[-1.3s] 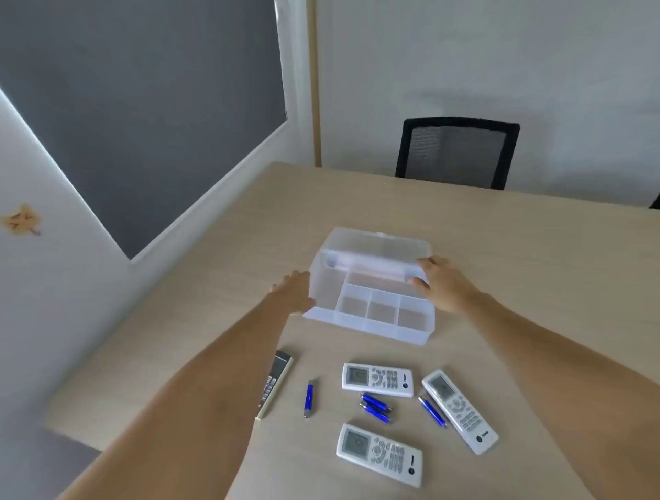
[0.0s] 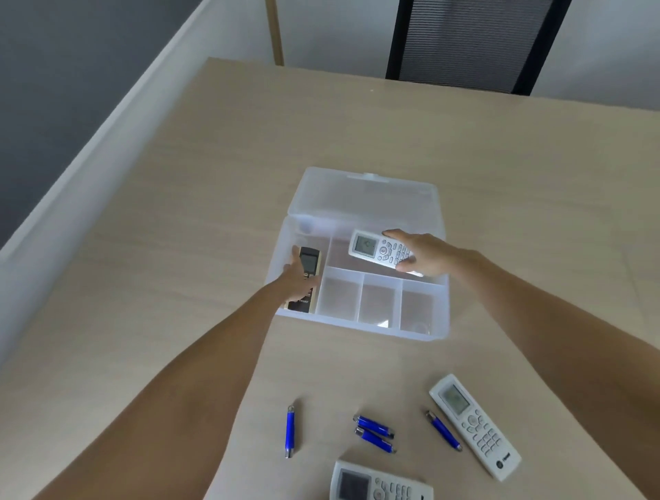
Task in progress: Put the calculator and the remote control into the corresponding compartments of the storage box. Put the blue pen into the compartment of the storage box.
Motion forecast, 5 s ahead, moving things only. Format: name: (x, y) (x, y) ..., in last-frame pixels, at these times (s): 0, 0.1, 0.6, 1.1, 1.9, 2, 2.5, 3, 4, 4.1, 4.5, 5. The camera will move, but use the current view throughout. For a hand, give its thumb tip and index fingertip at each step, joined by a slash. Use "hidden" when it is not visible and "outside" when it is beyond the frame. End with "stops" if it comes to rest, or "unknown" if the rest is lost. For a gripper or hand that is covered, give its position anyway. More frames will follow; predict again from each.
white remote control: (387, 252) (379, 257) (367, 268) (371, 282) hidden hidden hidden hidden hidden hidden hidden hidden
white remote control: (382, 487) (382, 487) (382, 487) (380, 491) (378, 278) (378, 260) (368, 266) hidden hidden hidden hidden hidden
white remote control: (475, 427) (475, 427) (475, 427) (474, 426) (521, 332) (508, 307) (436, 251) (368, 260) stops
blue pen: (290, 431) (290, 431) (290, 431) (290, 431) (290, 431) (290, 431) (290, 431) (290, 431) (292, 434) (291, 435) (342, 454) (374, 396)
blue pen: (374, 426) (374, 426) (374, 426) (374, 426) (374, 426) (374, 426) (374, 426) (374, 426) (374, 426) (374, 426) (386, 407) (432, 308)
left hand: (317, 277)/(295, 242) (313, 272)/(300, 245) (308, 279)/(296, 274) (355, 487)/(359, 454) (373, 280)/(371, 259) (371, 252)/(375, 242) (343, 255)/(359, 258) (269, 278)/(284, 252) (289, 436)/(283, 438) (286, 438)/(285, 447) (343, 462)/(340, 441) (373, 397)/(363, 388)
right hand: (398, 266)/(386, 232) (392, 268)/(378, 238) (382, 265)/(378, 268) (483, 447)/(495, 417) (515, 368)/(523, 328) (505, 345)/(510, 302) (440, 281)/(442, 244) (371, 270)/(367, 246) (436, 426)/(438, 415) (428, 423)/(428, 418) (397, 411)/(400, 401) (445, 318)/(436, 322)

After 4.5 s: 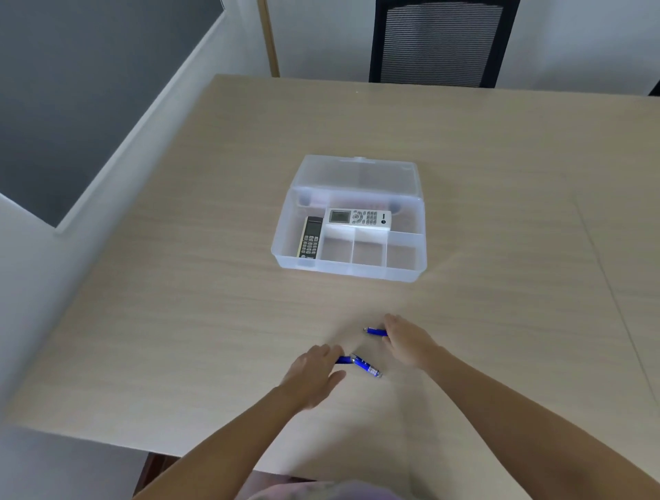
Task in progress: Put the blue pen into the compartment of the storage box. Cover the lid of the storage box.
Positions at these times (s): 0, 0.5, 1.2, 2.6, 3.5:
blue pen: (341, 360) (366, 316) (355, 235) (406, 246) hidden
blue pen: (377, 332) (407, 241) (394, 256) (392, 245) hidden
left hand: (343, 367)/(340, 355) (365, 319)/(357, 316) (356, 240)/(350, 249) (341, 254)/(314, 225) (314, 251)/(279, 239)
right hand: (387, 335)/(390, 329) (419, 251)/(413, 256) (403, 247)/(396, 248) (408, 191)/(411, 186) (383, 263)/(405, 237)

